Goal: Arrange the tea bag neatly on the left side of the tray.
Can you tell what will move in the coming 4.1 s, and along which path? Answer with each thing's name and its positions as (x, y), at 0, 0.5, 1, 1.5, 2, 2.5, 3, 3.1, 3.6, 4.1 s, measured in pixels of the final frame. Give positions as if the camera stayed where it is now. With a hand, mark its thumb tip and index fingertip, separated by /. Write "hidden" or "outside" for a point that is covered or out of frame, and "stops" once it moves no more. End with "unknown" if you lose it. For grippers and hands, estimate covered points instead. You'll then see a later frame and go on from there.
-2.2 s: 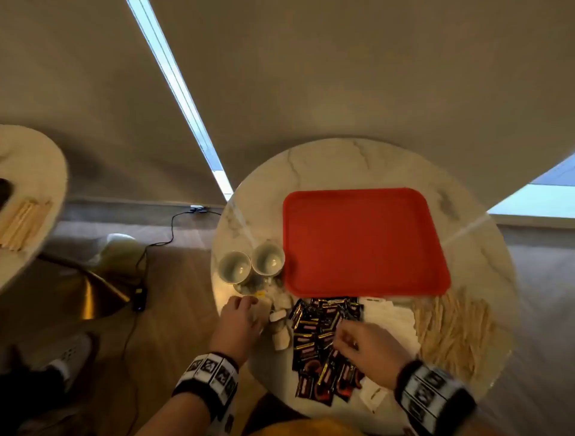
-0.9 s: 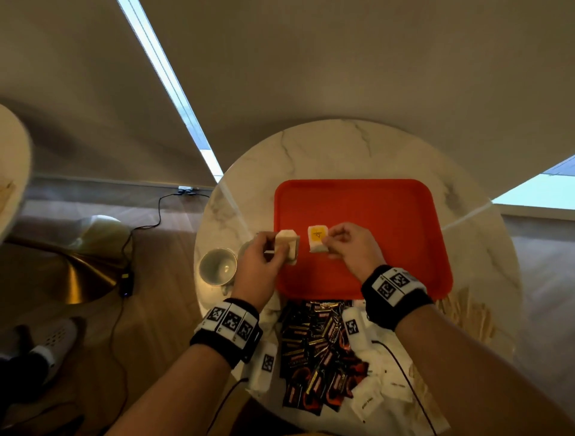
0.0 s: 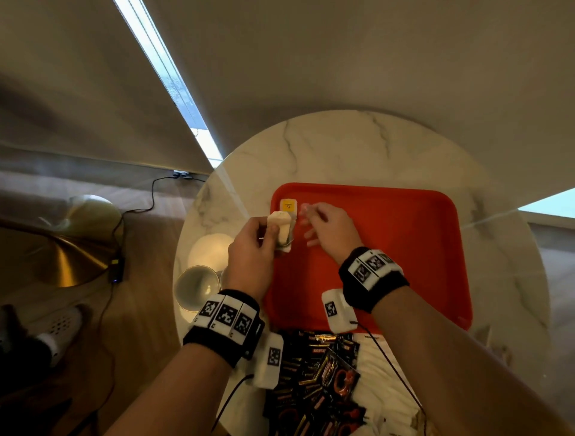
white tea bag: (279, 225) (309, 222) (303, 223) (306, 228) (285, 233) (285, 231) stops
tea bag with yellow tag: hidden hidden hidden (286, 221) (270, 226) (301, 227) (300, 250) (291, 250) (285, 253) (285, 253)
left hand: (274, 224)/(276, 222) (305, 236)/(300, 226) (309, 224)/(317, 227) (290, 220)/(297, 228) (270, 221)/(267, 217) (281, 212)/(293, 222) (289, 242)/(286, 238) (285, 252)/(283, 251) (277, 301)/(280, 305) (243, 339)/(243, 330)
right hand: (303, 207)/(301, 215) (319, 220)/(322, 222) (312, 222)/(314, 229) (314, 227)/(315, 221) (288, 221)/(298, 216) (301, 232)/(299, 233) (307, 249)/(308, 249) (300, 251)/(300, 251) (289, 212)/(293, 205) (276, 312)/(274, 312)

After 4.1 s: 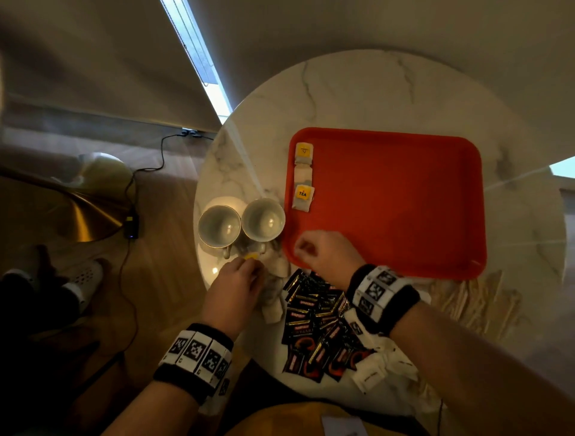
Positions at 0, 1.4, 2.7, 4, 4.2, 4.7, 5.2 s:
white tea bag: hidden (328, 247) (304, 216) stops
white tea bag: hidden hidden (294, 227) (316, 235) (318, 237) (323, 235) (305, 244)
tea bag with yellow tag: hidden (311, 253) hidden (290, 226) (287, 225) (279, 222) (272, 223)
left hand: (264, 275)/(263, 268) (313, 260)/(310, 251) (287, 224)/(286, 220) (287, 223)/(293, 213) (300, 216)/(312, 227) (292, 221)/(287, 210) (282, 223)/(275, 213)
right hand: (296, 250)/(293, 251) (327, 261)/(326, 246) (301, 219)/(309, 219) (319, 231)/(319, 227) (320, 230)/(318, 227) (324, 230)/(321, 231) (307, 236)/(313, 237)

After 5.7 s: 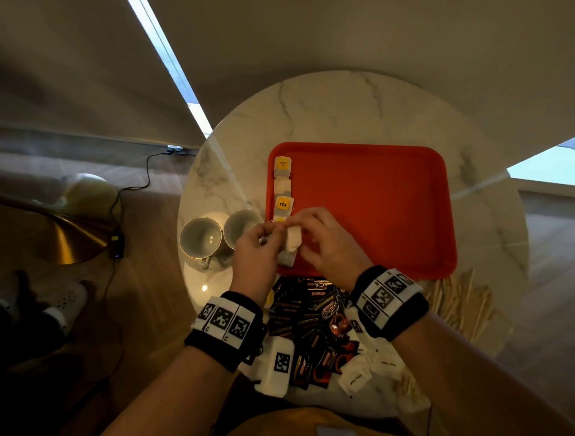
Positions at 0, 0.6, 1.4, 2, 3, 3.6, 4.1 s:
white tea bag: (293, 237) (318, 189) (298, 167) stops
tea bag with yellow tag: (278, 220) (283, 197) (285, 183) (309, 188) (299, 188) stops
tea bag with yellow tag: hidden hidden hidden hidden hidden (269, 298) (310, 241)
left hand: (279, 224)/(287, 225) (280, 195)/(270, 181) (278, 182)/(277, 176) (302, 216)/(297, 210) (273, 274)/(278, 267) (238, 322)/(236, 295) (278, 271)/(278, 271)
right hand: (298, 245)/(285, 224) (321, 187)/(320, 185) (303, 160)/(310, 159) (315, 187)/(315, 186) (288, 245)/(293, 245) (270, 292)/(268, 286) (315, 235)/(304, 231)

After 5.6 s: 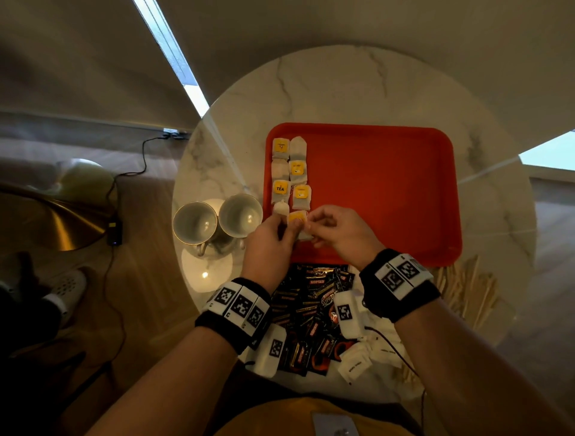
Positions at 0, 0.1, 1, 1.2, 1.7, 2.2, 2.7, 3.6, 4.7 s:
tea bag with yellow tag: hidden hidden (257, 292) (261, 275) (299, 251) (303, 233) (296, 238) hidden hidden
left hand: (299, 216)/(296, 227) (296, 222)/(297, 232) (257, 279)/(255, 278) (258, 260)/(258, 264) (289, 235)/(297, 250) (289, 259)/(293, 240) (287, 258)/(288, 236) (305, 219)/(296, 194) (310, 218)/(305, 203)
right hand: (306, 225)/(306, 224) (310, 223)/(310, 222) (306, 223)/(310, 220) (294, 252)/(292, 246) (303, 240)/(304, 242) (303, 230)/(311, 233) (299, 225)/(313, 224) (304, 181)/(305, 185) (313, 173)/(315, 174)

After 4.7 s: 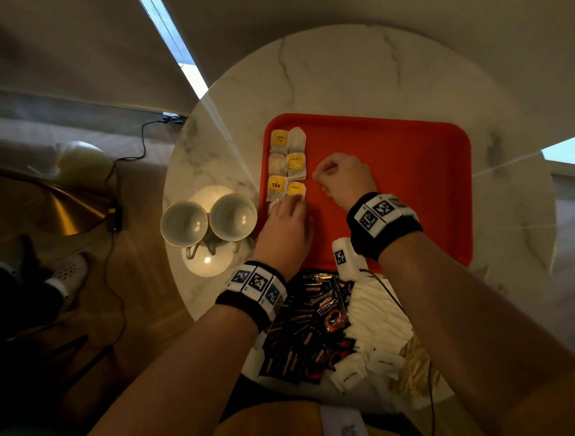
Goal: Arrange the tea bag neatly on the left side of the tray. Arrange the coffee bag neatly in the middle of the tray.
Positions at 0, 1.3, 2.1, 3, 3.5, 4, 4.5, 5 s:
bunch of black coffee sachets: hidden (309, 289) (316, 292) (322, 260) (309, 228) (308, 220) (302, 211) (278, 183)
black coffee sachet: hidden hidden hidden hidden hidden hidden (355, 228) (328, 157)
left hand: (309, 221)/(304, 204) (292, 302)/(293, 287) (292, 277)/(297, 264) (326, 239)/(320, 230) (314, 224)/(280, 206) (318, 217)/(296, 202) (296, 208)/(292, 198) (266, 176)/(258, 170)
right hand: (314, 171)/(316, 172) (323, 313)/(323, 285) (351, 270)/(347, 265) (331, 241)/(331, 225) (334, 243)/(332, 227) (336, 219)/(327, 214) (361, 208)/(361, 199) (335, 149)/(341, 139)

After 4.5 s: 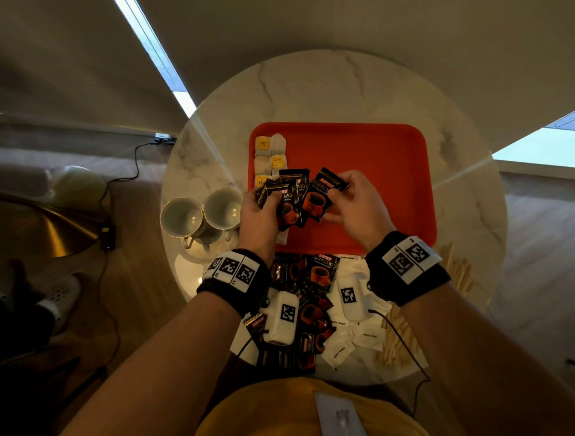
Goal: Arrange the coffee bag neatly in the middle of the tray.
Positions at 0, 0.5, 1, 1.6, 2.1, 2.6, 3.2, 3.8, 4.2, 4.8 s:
bunch of black coffee sachets: (284, 198) (262, 176) (263, 168) (270, 159) (273, 163) (271, 170) (275, 164) (271, 175) (274, 174) (273, 170)
black coffee sachet: (321, 193) (302, 149) (294, 133) (293, 98) stops
black coffee sachet: hidden hidden hidden (283, 151) (315, 147) (321, 143) (319, 129) stops
black coffee sachet: hidden hidden hidden hidden hidden (273, 158) (290, 145) (300, 150) (297, 146) (294, 133)
black coffee sachet: hidden hidden hidden hidden hidden hidden hidden (278, 179) (281, 180) (310, 154)
left hand: (278, 195)/(275, 188) (251, 169)/(245, 166) (253, 160)/(247, 158) (269, 151)/(258, 151) (269, 153)/(263, 151) (265, 158)/(257, 158) (272, 150)/(267, 151) (260, 160)/(255, 157) (264, 158)/(258, 156) (263, 156)/(263, 154)
right hand: (332, 190)/(331, 183) (311, 150)/(315, 142) (298, 155)/(303, 139) (278, 159)/(287, 143) (322, 145)/(318, 142) (329, 140)/(332, 139) (295, 155)/(299, 150) (309, 149)/(311, 149) (309, 142)/(314, 148) (318, 146)/(317, 145)

